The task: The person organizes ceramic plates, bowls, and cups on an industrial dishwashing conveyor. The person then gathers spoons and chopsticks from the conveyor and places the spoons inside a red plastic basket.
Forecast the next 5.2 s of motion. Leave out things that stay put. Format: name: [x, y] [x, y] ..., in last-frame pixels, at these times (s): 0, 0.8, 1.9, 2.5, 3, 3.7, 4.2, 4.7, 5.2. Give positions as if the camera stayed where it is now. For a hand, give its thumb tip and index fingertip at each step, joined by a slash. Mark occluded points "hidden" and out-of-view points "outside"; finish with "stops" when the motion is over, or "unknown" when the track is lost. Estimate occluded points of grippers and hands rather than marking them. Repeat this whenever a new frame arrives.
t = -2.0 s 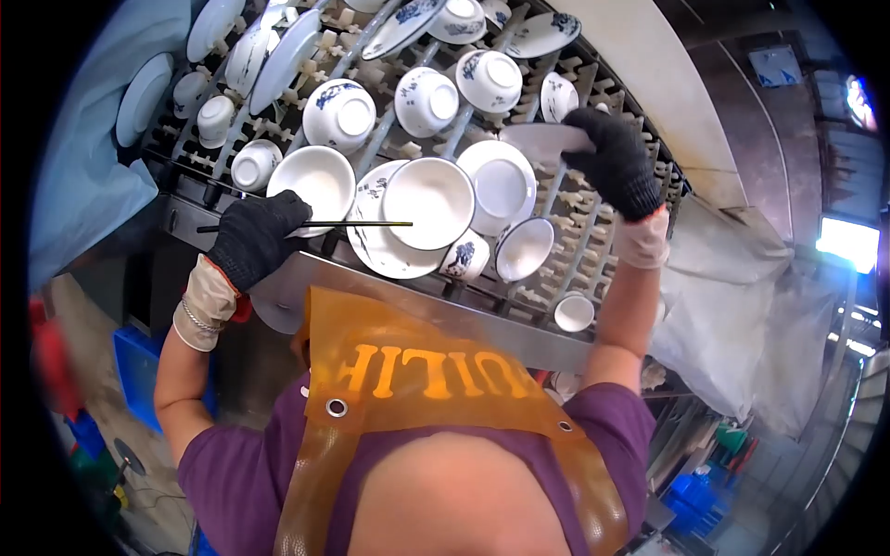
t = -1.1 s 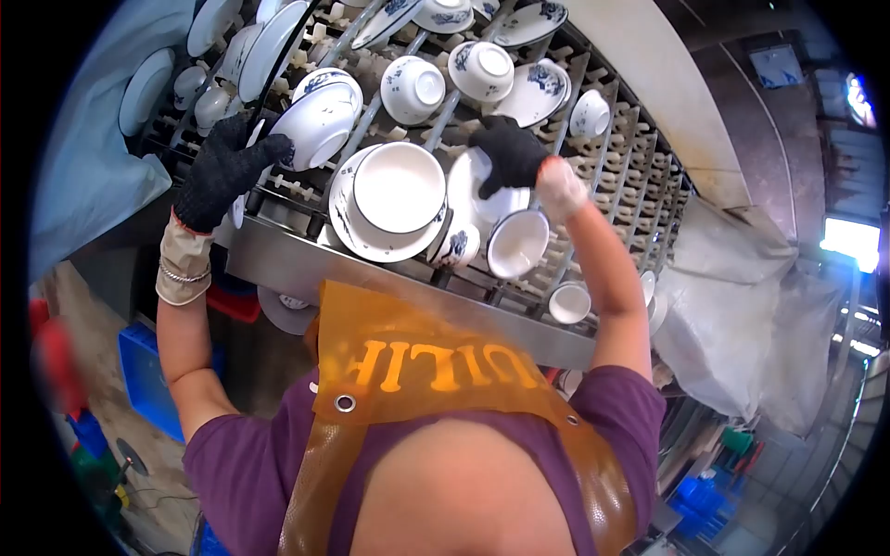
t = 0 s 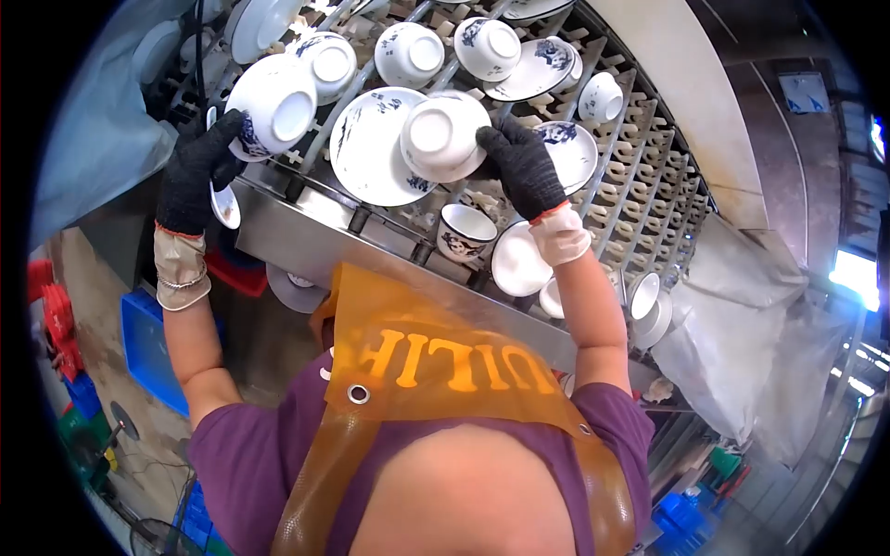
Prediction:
black chopstick and white spoon: [220, 178] [215, 193] [461, 197] [505, 192] [523, 290] [516, 306] [552, 337] [576, 351] [582, 355]
blue-patterned white bowl: [271, 106] [255, 110] [377, 149] [377, 149] [377, 149] [377, 149] [377, 149] [377, 149] hidden
blue-patterned white bowl: [445, 135] hidden [460, 116] stops
large blue-patterned plate: [382, 146] [475, 152] [560, 168] stops
blue-patterned cup: [464, 232] [464, 232] [458, 215] [492, 195] stops
small white cup: [553, 296] [553, 296] [554, 292] [573, 264] stops
blue-patterned cup: hidden hidden [626, 297] [614, 280] [605, 266] stops
blue-patterned white plate: [654, 321] [654, 321] [654, 321] [654, 321] [660, 320] [669, 319] [660, 296] stops
blue-patterned white bowl: hidden hidden [664, 352] [664, 352] [664, 352] [664, 352] [668, 356] [682, 280] [671, 268]
left hand: [236, 115]/[241, 121] [210, 134]/[226, 119] [496, 212]/[486, 200] [512, 208]/[516, 187] [554, 277]/[549, 263] [542, 275]/[544, 262] [579, 302]/[580, 290] [596, 318]/[603, 303] [598, 326]/[607, 307]
right hand: [474, 148]/[470, 138] [527, 136]/[544, 110] [567, 289]/[574, 276] [622, 292]/[635, 278] [656, 302]/[672, 294] [675, 333]/[687, 325] [663, 345]/[678, 344] [697, 299]/[703, 291] [709, 266]/[709, 263]

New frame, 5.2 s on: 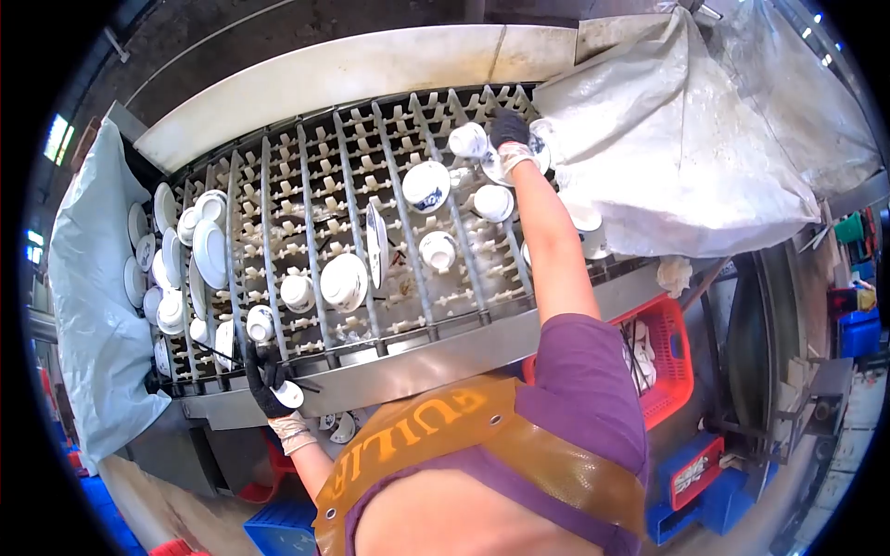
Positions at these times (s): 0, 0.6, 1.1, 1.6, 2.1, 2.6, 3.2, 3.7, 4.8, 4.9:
black chopstick and white spoon: [281, 388] [293, 381] [306, 378] [322, 377] [336, 373] [352, 371] [371, 367] [388, 364] [417, 356] [423, 354]
small white cup: [492, 203] [492, 203] [492, 203] [492, 203] [492, 203] [492, 203] [481, 209] [474, 232] stops
small blue-patterned plate: [512, 156] [479, 101] [481, 104] stops
blue-patterned white plate: hidden [549, 141] [549, 141] [519, 124] [505, 128] stops
blue-patterned white bowl: hidden hidden [579, 195] [579, 195] [576, 206] [534, 184] [518, 192] stops
small blue-patterned plate: hidden hidden hidden hidden [575, 159] [575, 159] [575, 159] [578, 156] [539, 121] [539, 121]
blue-patterned white plate: hidden hidden hidden hidden hidden hidden hidden hidden [603, 199] [588, 164]
left hand: [250, 361]/[249, 340] [258, 357]/[257, 337] [272, 355]/[270, 333] [286, 353]/[285, 331] [300, 348]/[303, 325] [315, 345]/[316, 321] [334, 340]/[335, 315] [350, 337]/[350, 314] [382, 327]/[381, 305] [387, 328]/[386, 305]
right hand: [489, 122]/[492, 119] [489, 104]/[500, 102] [484, 124]/[487, 116] [527, 104]/[535, 98] [549, 218]/[549, 192] [548, 170]/[550, 161] [492, 201]/[493, 187] [584, 146]/[587, 134] [601, 172]/[600, 161] [593, 141]/[596, 131]

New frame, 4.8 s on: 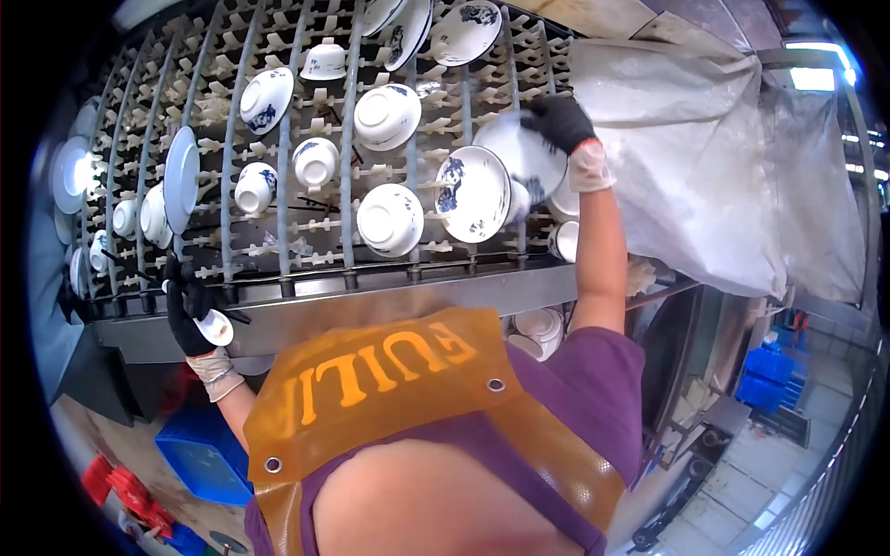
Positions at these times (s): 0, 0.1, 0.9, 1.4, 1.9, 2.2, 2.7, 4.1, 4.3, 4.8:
black chopstick and white spoon: [207, 321] [211, 322] [237, 320] [255, 320] [262, 317] [283, 313] [306, 309] [361, 302] [378, 303] [398, 302]
large blue-patterned plate: [473, 193] [473, 193] [476, 161] stops
blue-patterned white plate: [521, 156] [517, 106] [493, 55] stops
small white cup: [516, 200] [516, 200] [516, 200] [522, 194] [494, 198] stops
blue-patterned cup: hidden hidden [587, 118] [587, 118] [587, 118] [587, 118] [593, 107] [558, 99] stops
blue-patterned white plate: hidden hidden [576, 179] [576, 179] [576, 179] [576, 179] [576, 179] [576, 179] [576, 179] [549, 154]
blue-patterned white plate: hidden hidden hidden hidden [648, 142] [648, 142] [648, 142] [607, 169] [598, 132] [585, 139]
left hand: [171, 283]/[175, 253] [173, 286]/[176, 256] [194, 284]/[202, 252] [215, 281]/[221, 249] [224, 273]/[228, 244] [242, 271]/[244, 239] [267, 267]/[274, 237] [327, 262]/[332, 231] [345, 262]/[346, 230] [369, 260]/[371, 228]
right hand: [525, 119]/[530, 105] [528, 75]/[539, 64] [492, 124]/[489, 114] [515, 201]/[516, 174] [535, 76]/[530, 69] [551, 68]/[554, 65] [579, 96]/[579, 94] [610, 142]/[615, 137] [593, 158]/[606, 139] [584, 175]/[574, 167]

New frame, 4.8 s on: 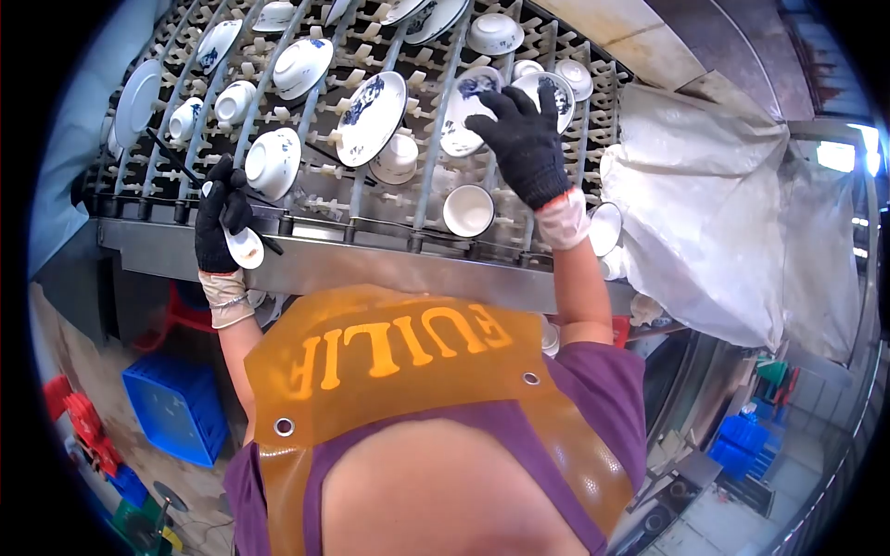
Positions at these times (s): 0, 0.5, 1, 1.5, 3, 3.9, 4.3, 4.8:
black chopstick and white spoon: [238, 239] [257, 239] [275, 242] [294, 244] [355, 257] [391, 259] [412, 263] [428, 265]
small white cup: [467, 210] [472, 182] [452, 201] stops
blue-patterned white bowl: [604, 229] [604, 229] [604, 229] [582, 211] [555, 196] stops
small white bowl: hidden hidden hidden hidden [654, 121] [610, 98] stops
blue-patterned cup: hidden hidden hidden hidden hidden [649, 192] [628, 142] [628, 142]
small blue-patterned bowl: hidden hidden hidden hidden hidden [673, 183] [673, 183] [667, 142]
left hand: [215, 188]/[230, 159] [233, 189]/[249, 160] [252, 190]/[268, 159] [273, 189]/[286, 161] [329, 209]/[340, 182] [375, 207]/[383, 182] [399, 212]/[408, 187] [416, 214]/[422, 190]
right hand: [500, 133]/[481, 120] [504, 217]/[500, 191] [560, 208]/[578, 194] [604, 215]/[613, 202] [641, 120]/[651, 112] [647, 182]/[664, 182] [652, 162]/[665, 156] [672, 152]/[674, 148]

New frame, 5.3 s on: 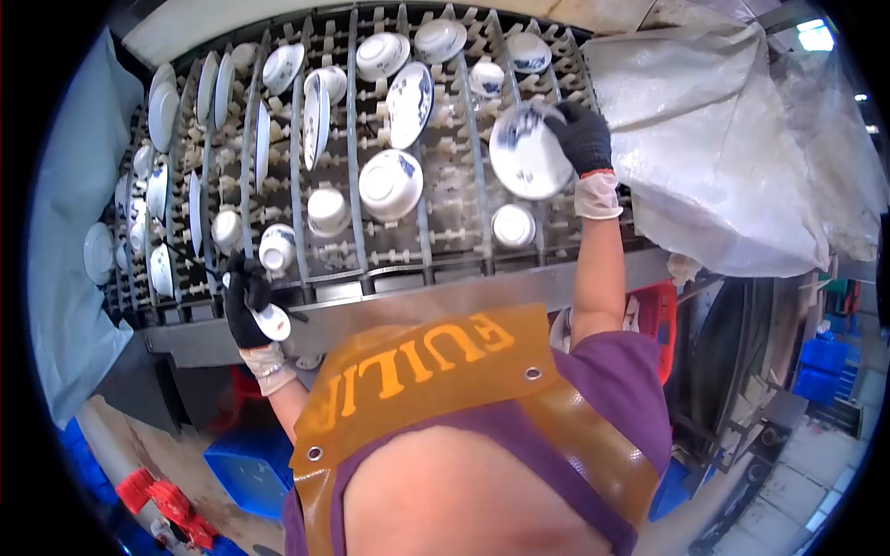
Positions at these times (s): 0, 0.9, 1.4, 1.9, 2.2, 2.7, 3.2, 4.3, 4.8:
black chopstick and white spoon: [266, 316] [293, 317] [298, 316] [326, 341] [339, 345] [356, 343] [383, 364] [427, 358] [448, 355]
large blue-patterned plate: hidden [563, 182] [563, 182] [563, 182] [563, 182] [585, 169] [561, 162] stops
blue-patterned white bowl: hidden hidden [609, 327] [652, 241] [459, 212] [451, 219] stops
white ceramic bowl: hidden hidden hidden hidden hidden hidden hidden [647, 341] [685, 312]
left hand: [233, 277]/[239, 251] [276, 272]/[288, 251] [284, 269]/[299, 251] [291, 299]/[300, 272] [308, 306]/[314, 276] [326, 303]/[334, 271] [344, 329]/[349, 300] [399, 311]/[420, 287] [428, 307]/[438, 278]
right hand: [544, 122]/[554, 108] [641, 301]/[648, 301] [615, 319]/[617, 318] [662, 258]/[650, 238] [498, 207]/[497, 190] [603, 149]/[611, 139] [625, 165]/[628, 157] [657, 334]/[668, 328] [695, 316]/[696, 304]

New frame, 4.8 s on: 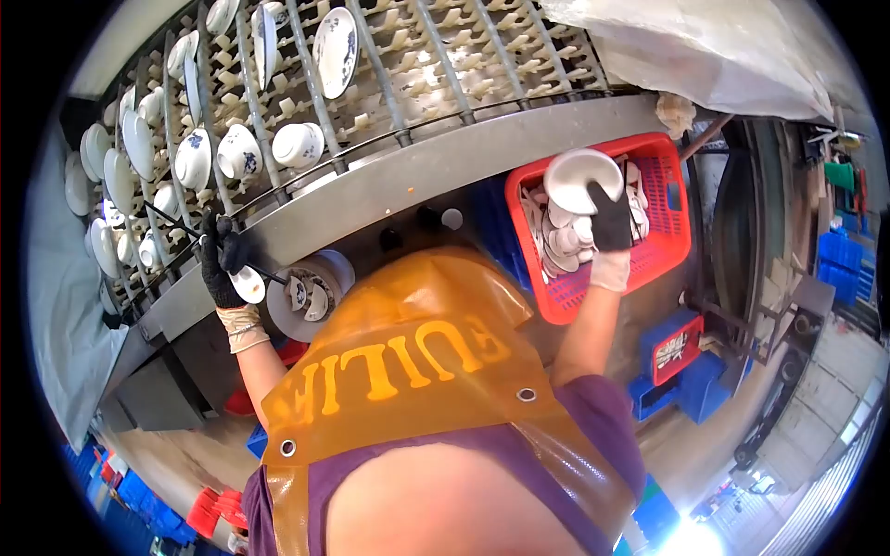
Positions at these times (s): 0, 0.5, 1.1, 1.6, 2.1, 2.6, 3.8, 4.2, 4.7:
black chopstick and white spoon: [241, 278] [259, 277] [270, 265] [283, 260] [320, 249] [321, 245] [412, 159] [451, 139] [455, 149]
white ceramic bowl: [583, 181] [428, 73] stops
small blue-patterned plate: [569, 199] [569, 199] [589, 198] [510, 54] stops
small white cup: [599, 194] [599, 194] hidden hidden [631, 191] [591, 193] [531, 80] stops
white ceramic bowl: hidden hidden hidden hidden hidden hidden [655, 221] [614, 212] [637, 71]
left hand: [207, 238]/[212, 210] [221, 241]/[231, 211] [234, 225]/[245, 196] [246, 217]/[257, 188] [282, 200]/[301, 188] [283, 192]/[298, 163] [390, 97]/[406, 75] [433, 78]/[447, 61] [431, 97]/[432, 78]
right hand: [591, 181]/[593, 167] [514, 122]/[515, 109] [591, 189]/[596, 180] [521, 75]/[519, 67] [630, 180]/[653, 184] [596, 197]/[607, 197] [618, 114]/[620, 105] [598, 193]/[608, 188] [634, 91]/[638, 71]

